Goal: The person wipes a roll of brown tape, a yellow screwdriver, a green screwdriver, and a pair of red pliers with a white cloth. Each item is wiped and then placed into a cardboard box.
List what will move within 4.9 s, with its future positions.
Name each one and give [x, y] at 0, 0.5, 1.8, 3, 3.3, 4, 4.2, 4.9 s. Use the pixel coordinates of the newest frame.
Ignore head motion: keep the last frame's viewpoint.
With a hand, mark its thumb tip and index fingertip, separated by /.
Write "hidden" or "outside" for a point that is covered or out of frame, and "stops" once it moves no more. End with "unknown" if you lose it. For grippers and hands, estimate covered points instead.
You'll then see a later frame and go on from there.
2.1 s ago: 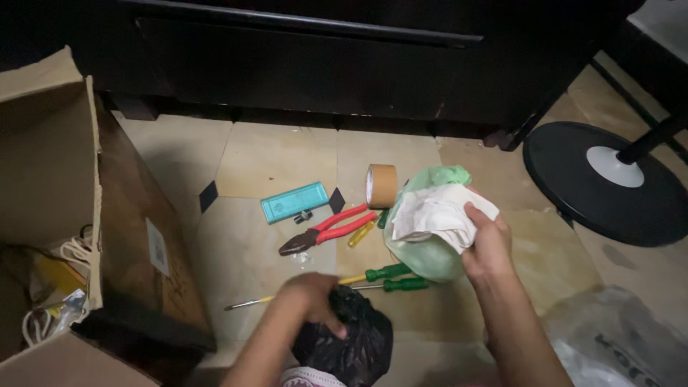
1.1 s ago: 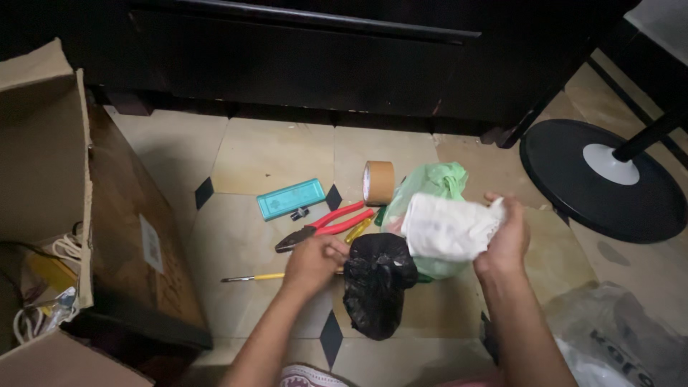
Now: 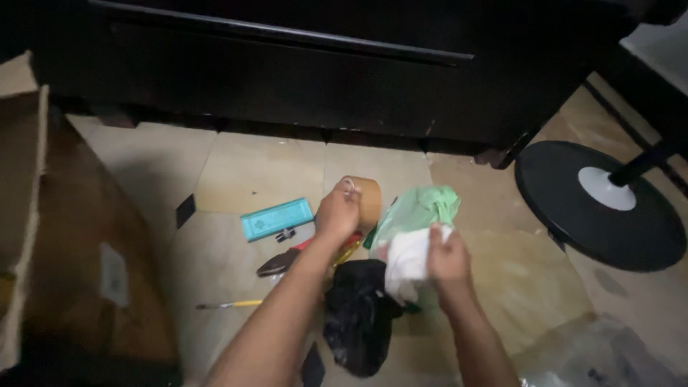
white cloth: [411, 260] [347, 240] [387, 262] [382, 270] [344, 286] [366, 274] [369, 255] [366, 259]
roll of brown tape: [363, 202] hidden [365, 280] [343, 289] [339, 287] [328, 281] [350, 293] [346, 291]
left hand: [357, 188]/[353, 192] [306, 222]/[340, 235] [372, 236]/[372, 260] [320, 211]/[335, 259] [340, 216]/[329, 262] [322, 212]/[352, 244] [343, 219]/[354, 253] [342, 213]/[346, 256]
right hand: [434, 225]/[430, 231] [325, 259]/[330, 245] [388, 227]/[372, 236] [383, 233]/[365, 244] [347, 251]/[343, 253] [400, 236]/[375, 239] [385, 239]/[367, 237] [367, 239]/[355, 242]

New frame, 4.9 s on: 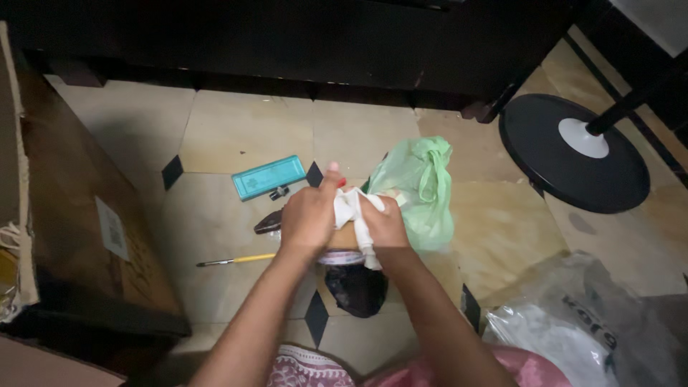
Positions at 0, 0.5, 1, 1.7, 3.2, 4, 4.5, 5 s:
white cloth: [357, 215] [348, 211] [352, 202] [351, 170] [357, 166] [341, 197] [348, 179] [351, 137]
roll of brown tape: [342, 241] [341, 242] [343, 234] [334, 214] [345, 179] [328, 202] hidden hidden
left hand: [333, 168]/[338, 212] [308, 169]/[345, 198] [338, 181]/[331, 203] [315, 136]/[326, 170] [327, 135]/[335, 165] [319, 123]/[337, 158] [360, 169]/[359, 165] [333, 128]/[371, 141]
right hand: [358, 195]/[345, 200] [370, 193]/[355, 197] [351, 187]/[344, 200] [347, 163]/[334, 165] [354, 179]/[350, 167] [370, 195]/[360, 157] [376, 183]/[374, 158] [341, 157]/[379, 126]

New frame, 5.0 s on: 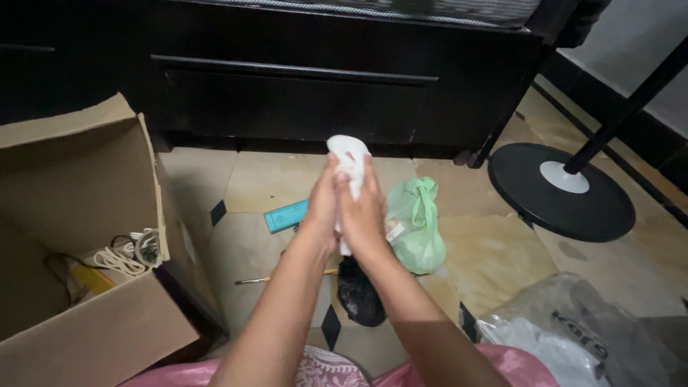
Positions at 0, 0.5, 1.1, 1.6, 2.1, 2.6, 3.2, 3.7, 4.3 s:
white cloth: [348, 163] [340, 177] [344, 200] [380, 194] [367, 177] [369, 188] [379, 221] [363, 227] [392, 208]
roll of brown tape: hidden hidden hidden [345, 170] [342, 208] [346, 218] [339, 195] [344, 187] [345, 204]
left hand: [335, 157]/[362, 167] [308, 153]/[361, 169] [328, 155]/[351, 181] [302, 158]/[324, 161] [321, 151]/[342, 178] [330, 153]/[343, 197] [299, 173]/[316, 177] [338, 171]/[318, 167] [328, 177]/[337, 197]
right hand: [341, 176]/[367, 157] [330, 181]/[347, 167] [342, 180]/[349, 175] [392, 182]/[373, 181] [350, 166]/[346, 168] [352, 181]/[351, 181] [379, 205]/[379, 202] [359, 210]/[347, 208] [394, 186]/[392, 193]

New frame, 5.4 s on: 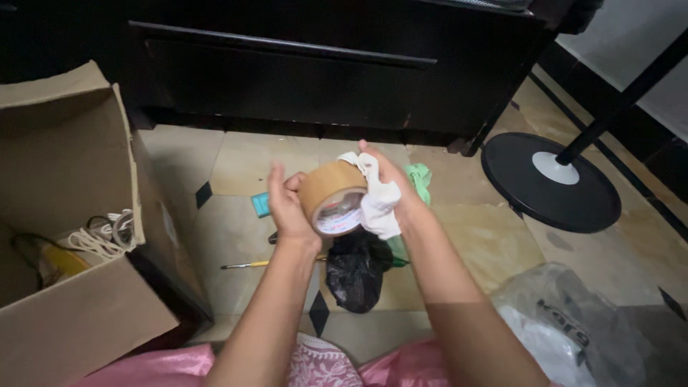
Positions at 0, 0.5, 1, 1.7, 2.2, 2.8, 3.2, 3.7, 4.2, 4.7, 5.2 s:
white cloth: [377, 198] [396, 201] [402, 204] [359, 236] [314, 260] stops
roll of brown tape: [334, 198] [351, 193] [361, 191] [373, 182] [325, 185] [182, 103] [19, 191] [20, 236] [66, 246] [50, 278] [50, 278]
left hand: [286, 162]/[316, 180] [305, 137]/[346, 172] [302, 143]/[349, 159] [385, 185]/[359, 178] [325, 175]/[316, 166] [117, 66]/[136, 95] outside/[26, 151] [20, 200]/[16, 197] [29, 216]/[32, 211] [34, 219]/[21, 218] [43, 217]/[33, 208]
right hand: [363, 146]/[351, 159] [379, 152]/[364, 167] [395, 143]/[374, 155] [358, 178]/[337, 181] [331, 203]/[344, 153] [178, 167]/[186, 105] [37, 229]/[8, 185] [38, 255]/[29, 234] [86, 255]/[77, 245] [64, 237]/[56, 232] [62, 227]/[53, 224]

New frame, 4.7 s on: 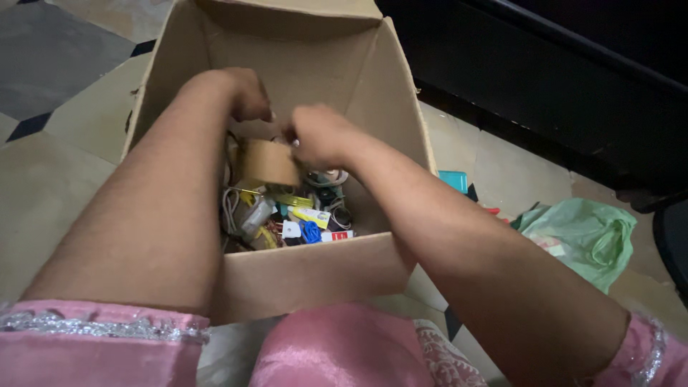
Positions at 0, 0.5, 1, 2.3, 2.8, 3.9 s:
white cloth: [470, 264] [470, 264] [470, 264] [470, 264] [470, 264] [535, 258]
left hand: [267, 120]/[252, 114] [271, 120]/[259, 107] [272, 120]/[259, 92] [507, 117]/[517, 31] [526, 263]/[537, 210] [529, 240]/[532, 221]
right hand: [296, 151]/[288, 142] [301, 141]/[291, 135] [305, 155]/[302, 136] [519, 141]/[580, 80] [553, 257]/[596, 218] [540, 261]/[564, 235]

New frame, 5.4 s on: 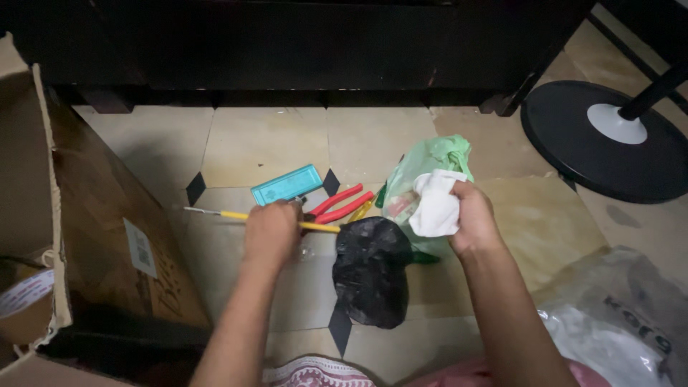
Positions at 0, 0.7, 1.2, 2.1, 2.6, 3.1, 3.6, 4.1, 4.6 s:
white cloth: [436, 202] [379, 225] [343, 273] [343, 252] [372, 230] [370, 208] [373, 199] [440, 166] [377, 184]
yellow screwdriver with green handle: [301, 224] [314, 171] [290, 196] [283, 182] [326, 158] [405, 184] [391, 179] [410, 212] [396, 188]
left hand: [294, 223]/[294, 221] [324, 188]/[310, 165] [272, 167]/[289, 177] [296, 182]/[306, 181] [346, 207]/[346, 198] [392, 234]/[384, 224] [368, 208]/[380, 227] [383, 232]/[384, 251] [373, 209]/[375, 233]
right hand: [447, 184]/[439, 173] [362, 228]/[377, 208] [323, 257]/[328, 253] [341, 219]/[352, 245] [379, 206]/[376, 209] [386, 196]/[378, 191] [384, 192]/[373, 201] [447, 163]/[434, 159] [399, 181]/[382, 186]

